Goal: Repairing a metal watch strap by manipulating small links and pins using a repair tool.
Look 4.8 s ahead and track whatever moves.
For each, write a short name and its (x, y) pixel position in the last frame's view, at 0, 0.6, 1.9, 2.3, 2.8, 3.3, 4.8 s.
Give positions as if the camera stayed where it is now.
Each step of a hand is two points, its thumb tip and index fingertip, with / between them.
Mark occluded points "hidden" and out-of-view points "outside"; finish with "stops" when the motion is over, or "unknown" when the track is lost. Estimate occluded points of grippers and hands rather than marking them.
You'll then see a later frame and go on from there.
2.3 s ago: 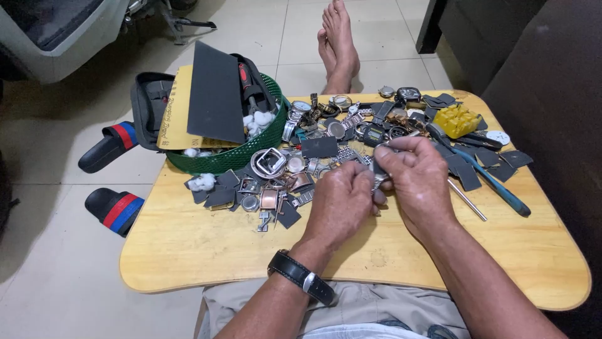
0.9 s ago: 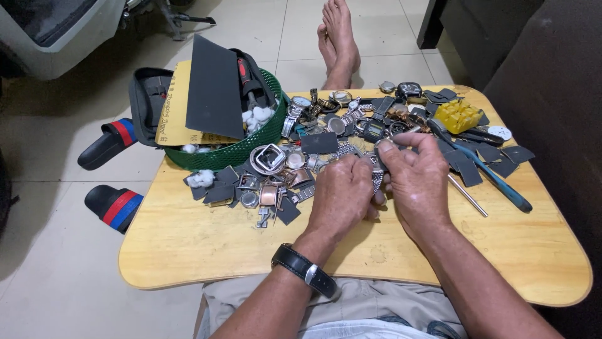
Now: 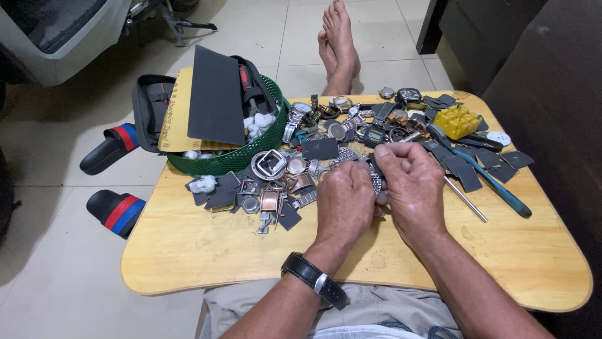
silver watch case with metal link strap: (375, 179) (373, 181) (375, 174) (375, 181) (373, 181) (375, 182) (371, 165)
small dark sandpaper piece: (375, 164) hidden (388, 170) (380, 172) hidden hidden hidden
left hand: (361, 169)/(375, 186) (362, 168)/(372, 184) (385, 175)/(384, 191) (387, 181)/(383, 196) (393, 187)/(386, 197) (398, 193)/(388, 197) (356, 164)/(373, 182)
right hand: (382, 149)/(384, 150) (373, 155)/(384, 143) (379, 150)/(387, 145) (374, 157)/(375, 154) (377, 163)/(379, 148) (375, 160)/(376, 150) (373, 166)/(381, 144)

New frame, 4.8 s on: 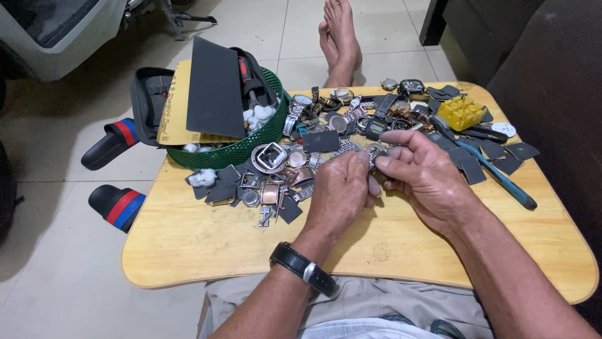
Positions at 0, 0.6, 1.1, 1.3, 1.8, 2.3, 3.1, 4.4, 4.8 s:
left hand: (358, 156)/(376, 175) (366, 157)/(382, 176) (361, 157)/(378, 173) (368, 158)/(382, 176) (356, 154)/(374, 166) (362, 156)/(376, 172) (379, 169)/(384, 185) (377, 160)/(390, 174) (371, 159)/(387, 172)
right hand: (375, 159)/(384, 137) (388, 142)/(400, 131) (382, 148)/(396, 131) (395, 136)/(406, 128) (373, 150)/(390, 130) (395, 136)/(405, 129) (385, 140)/(387, 135) (390, 138)/(400, 133) (385, 142)/(400, 135)

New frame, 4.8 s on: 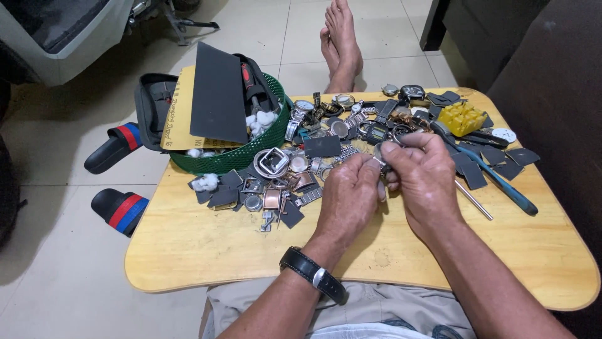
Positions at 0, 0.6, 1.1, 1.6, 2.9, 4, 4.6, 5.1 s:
left hand: (371, 163)/(387, 175) (364, 163)/(380, 174) (372, 167)/(383, 182) (362, 167)/(377, 180) (370, 170)/(384, 183) (374, 164)/(388, 185) (381, 169)/(394, 189) (369, 163)/(379, 178)
right hand: (385, 145)/(400, 139) (381, 147)/(395, 137) (393, 143)/(403, 137) (387, 143)/(395, 136) (387, 146)/(395, 141) (395, 143)/(405, 138) stops

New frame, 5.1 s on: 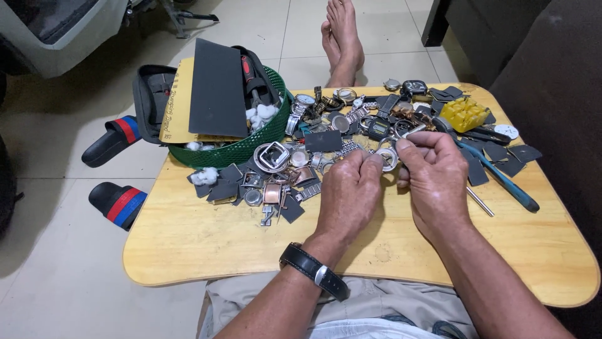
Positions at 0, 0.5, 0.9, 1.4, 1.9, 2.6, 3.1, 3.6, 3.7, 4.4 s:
silver watch case with metal link strap: (387, 159) (390, 170) (379, 165) (385, 171) (394, 171) (390, 156) (389, 156) (387, 164) (384, 166) (392, 166)
left hand: (371, 161)/(381, 176) (380, 158)/(386, 183) (391, 170)/(390, 176) (395, 177)/(391, 185) (397, 177)/(393, 188) (382, 161)/(391, 174) (373, 162)/(388, 170) (369, 163)/(377, 166) (365, 161)/(377, 169) (381, 167)/(394, 181)
right hand: (402, 140)/(414, 136) (385, 147)/(395, 140) (392, 147)/(399, 139) (388, 149)/(397, 137) (394, 144)/(401, 136) (401, 142)/(411, 137) (401, 144)/(413, 134) (394, 144)/(403, 142) (389, 146)/(399, 143) (394, 145)/(408, 135)

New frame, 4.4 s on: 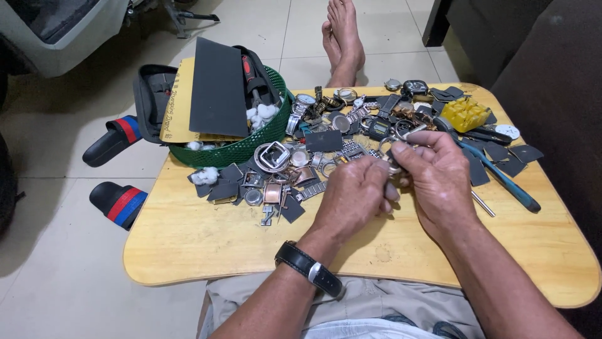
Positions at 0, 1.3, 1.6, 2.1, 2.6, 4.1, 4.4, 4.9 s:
silver watch case with metal link strap: (392, 166) (392, 167) (386, 165) (393, 166) (390, 164) (392, 172) (404, 159) (389, 176)
small dark sandpaper piece: hidden (396, 154) (393, 164) (395, 153) (396, 159) (398, 168) (408, 147) (386, 160)
left hand: (381, 166)/(395, 180) (381, 157)/(396, 175) (374, 157)/(392, 170) (385, 164)/(397, 185) (379, 157)/(390, 181) (380, 166)/(391, 179) (386, 152)/(367, 145) (367, 156)/(379, 174)
right hand: (394, 144)/(409, 135) (399, 140)/(411, 134) (391, 143)/(404, 144) (401, 139)/(412, 134) (395, 138)/(408, 132) (390, 154)/(389, 147) (412, 134)/(415, 133) (390, 146)/(398, 142)

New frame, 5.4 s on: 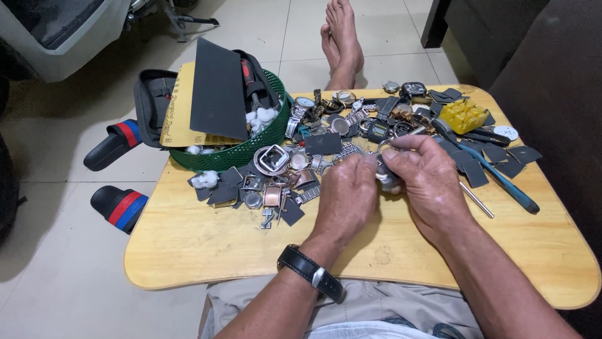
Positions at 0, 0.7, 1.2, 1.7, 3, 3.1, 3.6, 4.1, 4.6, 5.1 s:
silver watch case with metal link strap: (384, 174) (393, 174) (379, 173) (388, 166) (389, 168) (393, 160) (393, 161) (398, 164) (400, 165) (392, 172)
small dark sandpaper piece: (384, 164) (392, 157) (385, 170) (394, 161) (396, 164) (401, 152) (403, 155) (408, 157) (409, 154) (397, 169)
left hand: (366, 158)/(379, 176) (384, 166)/(391, 179) (366, 160)/(378, 170) (379, 159)/(384, 171) (374, 160)/(384, 173) (379, 163)/(390, 175) (381, 166)/(391, 180) (382, 170)/(393, 181) (384, 168)/(396, 180) (375, 162)/(388, 167)
right hand: (385, 152)/(396, 143) (396, 144)/(407, 139) (383, 154)/(397, 142) (399, 145)/(411, 139) (394, 147)/(411, 137) (403, 141)/(417, 136) (401, 142)/(418, 133) (408, 139)/(422, 135) (412, 138)/(423, 135) (395, 149)/(410, 140)

